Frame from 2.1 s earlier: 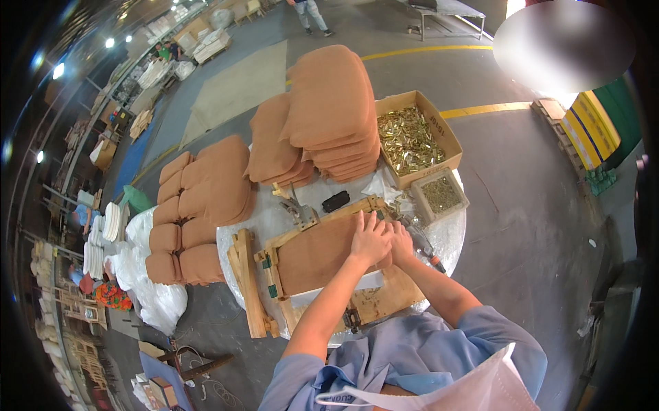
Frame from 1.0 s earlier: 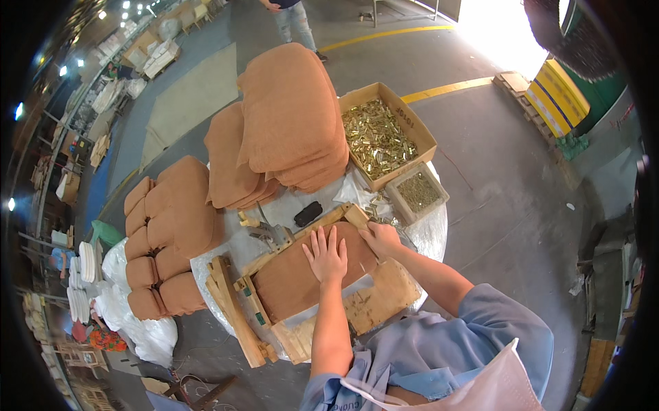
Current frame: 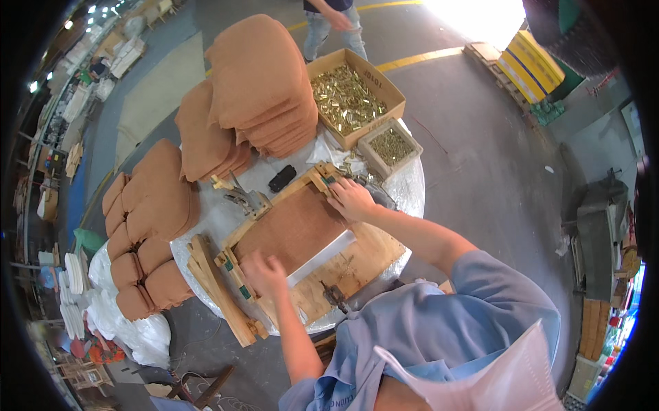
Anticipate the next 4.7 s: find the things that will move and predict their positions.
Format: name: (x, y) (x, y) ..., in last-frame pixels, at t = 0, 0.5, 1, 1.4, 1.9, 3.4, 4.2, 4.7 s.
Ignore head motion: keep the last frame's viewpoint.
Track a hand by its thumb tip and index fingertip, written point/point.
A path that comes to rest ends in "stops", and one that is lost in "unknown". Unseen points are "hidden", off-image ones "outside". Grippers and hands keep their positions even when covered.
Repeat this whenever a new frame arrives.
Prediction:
wooden flap with green hinges: (236, 276) (237, 281) (235, 268) (243, 264) (235, 267) (240, 277) stops
left hand: (272, 257)/(256, 252) (260, 278)/(238, 280) (241, 250)/(223, 243) (252, 249)/(235, 239) (229, 233)/(229, 233) (295, 267)/(299, 270) (292, 285)/(299, 291) (291, 283)/(300, 289)
right hand: (329, 201)/(334, 189) (312, 211)/(314, 183) (308, 204)/(309, 176) (316, 213)/(317, 185) (294, 190)/(292, 178) (345, 237)/(348, 241) (346, 242)/(354, 247) (348, 236)/(351, 239)

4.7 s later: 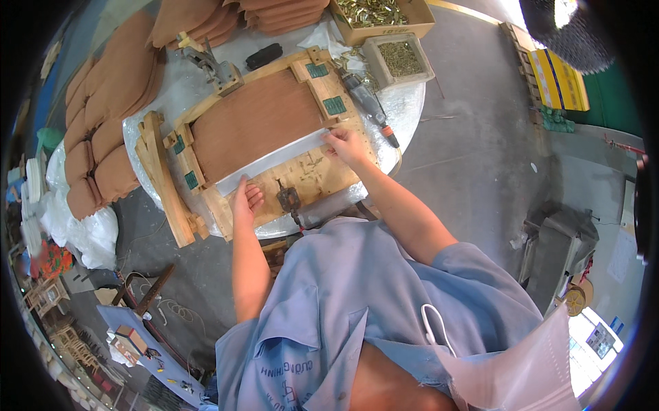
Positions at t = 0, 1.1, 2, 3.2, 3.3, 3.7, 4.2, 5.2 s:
wooden frame rail: (165, 181) (165, 181) (207, 165) (277, 168) (278, 163) (271, 167) (269, 165) (269, 171)
left hand: (244, 177)/(253, 185) (250, 208)/(252, 210) (171, 189)/(202, 164) (280, 183)/(274, 162) (277, 176)/(273, 156) (275, 181)/(269, 156) (258, 181)/(256, 161) (263, 183)/(259, 143)
right hand: (322, 136)/(324, 141) (318, 161)/(322, 158) (281, 205)/(289, 180) (307, 144)/(311, 146) (312, 146)/(314, 148) (334, 180)/(332, 181) (312, 200)/(313, 199) (273, 171)/(283, 176)

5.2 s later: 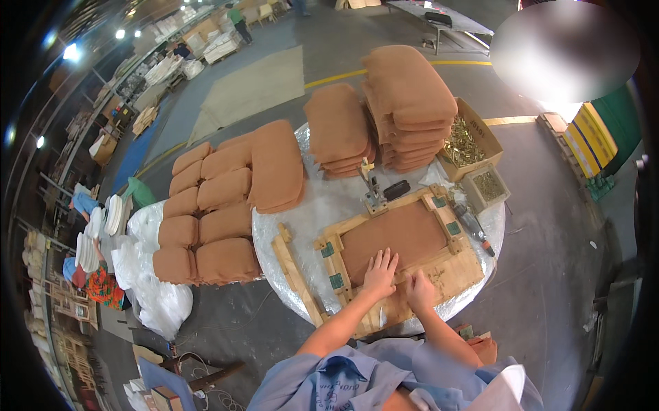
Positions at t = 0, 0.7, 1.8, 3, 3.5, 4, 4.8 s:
left hand: (393, 288)/(396, 254) (325, 244)/(322, 259) (329, 251)/(325, 264) (335, 247)/(325, 266) (336, 245)/(326, 262) (326, 247)/(318, 263) (385, 343)/(387, 344)
right hand: (407, 276)/(414, 281) (440, 199)/(446, 201) (450, 208)/(455, 213) (446, 201)/(449, 203) (445, 200)/(449, 202) (435, 202)/(438, 204) (444, 190)/(445, 186)

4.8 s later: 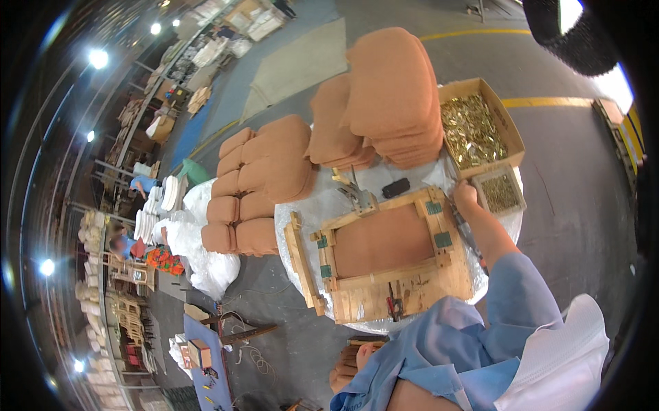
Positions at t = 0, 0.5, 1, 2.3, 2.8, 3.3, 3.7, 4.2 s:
handful of small brass clips: (458, 187) (457, 187) (397, 264) (430, 274) (438, 287) (438, 284) (437, 282) (424, 287)
left hand: (369, 340)/(373, 342) (370, 343)/(372, 348) (372, 260)/(396, 245) (421, 276)/(427, 265) (431, 284)/(438, 276) (433, 287)/(438, 278) (433, 284)/(436, 273) (426, 286)/(429, 274)
right hand: (457, 191)/(460, 186) (459, 197)/(458, 189) (400, 272)/(396, 266) (437, 267)/(436, 264) (443, 281)/(440, 280) (445, 282)/(443, 280) (448, 279)/(448, 277) (467, 217)/(466, 212)

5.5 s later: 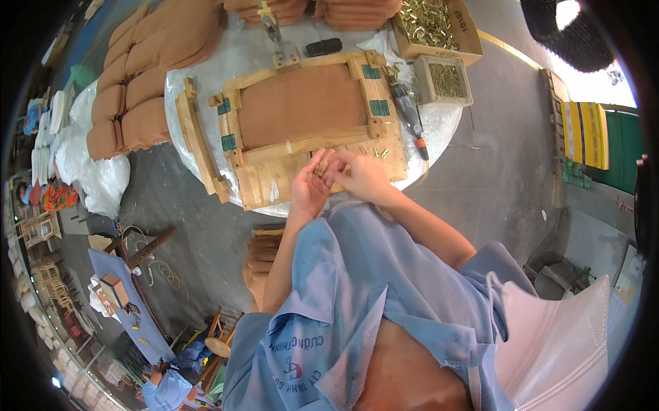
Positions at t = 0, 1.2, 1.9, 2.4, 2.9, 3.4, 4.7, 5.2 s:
curved wooden template bar with holes: (198, 141) (198, 141) (198, 141) (198, 141) (198, 141) (200, 137) (284, 80) (293, 77)
handful of small brass clips: (321, 171) (236, 152) (231, 144) (248, 135) hidden hidden hidden hidden
left hand: (311, 161)/(322, 149) (230, 151)/(240, 144) (225, 145)/(236, 143) (243, 136)/(250, 137) (243, 146)/(247, 146) (219, 157)/(202, 157) (264, 102)/(251, 84) (283, 95)/(270, 79)
right hand: (333, 173)/(335, 163) (256, 113)/(262, 110) (252, 112)/(256, 111) (251, 141)/(254, 134) (327, 103)/(333, 102) (365, 86)/(378, 85) (384, 89)/(384, 91) (383, 89)/(382, 92)

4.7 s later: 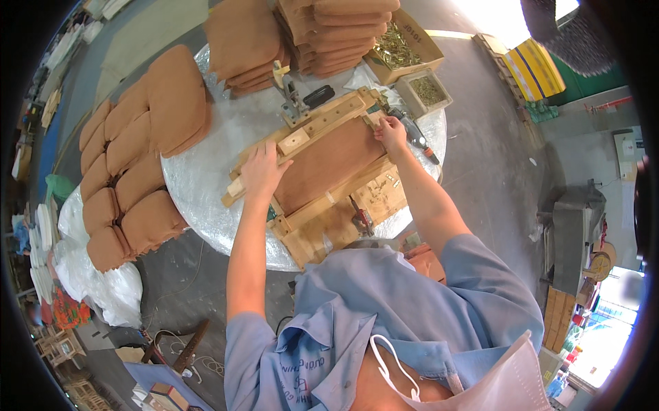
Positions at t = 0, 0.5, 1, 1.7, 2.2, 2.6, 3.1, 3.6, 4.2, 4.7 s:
yellow-handled toggle clamp: (290, 98) (290, 98) (290, 98) (290, 98) (290, 98) (295, 97) (305, 101) (306, 101) (300, 103) (292, 107)
left hand: (290, 163)/(272, 148) (302, 151)/(282, 140) (306, 147)/(289, 129) (307, 150)/(290, 133) (309, 148)/(294, 132) (308, 149)/(296, 131) (308, 149)/(298, 132) (308, 151)/(299, 136) (284, 179)/(263, 177) (266, 190)/(247, 205)
right hand: (380, 118)/(379, 120) (380, 118)/(379, 121) (379, 117)/(380, 120) (384, 117)/(383, 121) (348, 75)/(350, 75) (256, 52)/(258, 61) (261, 66)/(268, 71) (268, 77)/(273, 83) (299, 72)/(299, 80) (364, 127)/(368, 124)

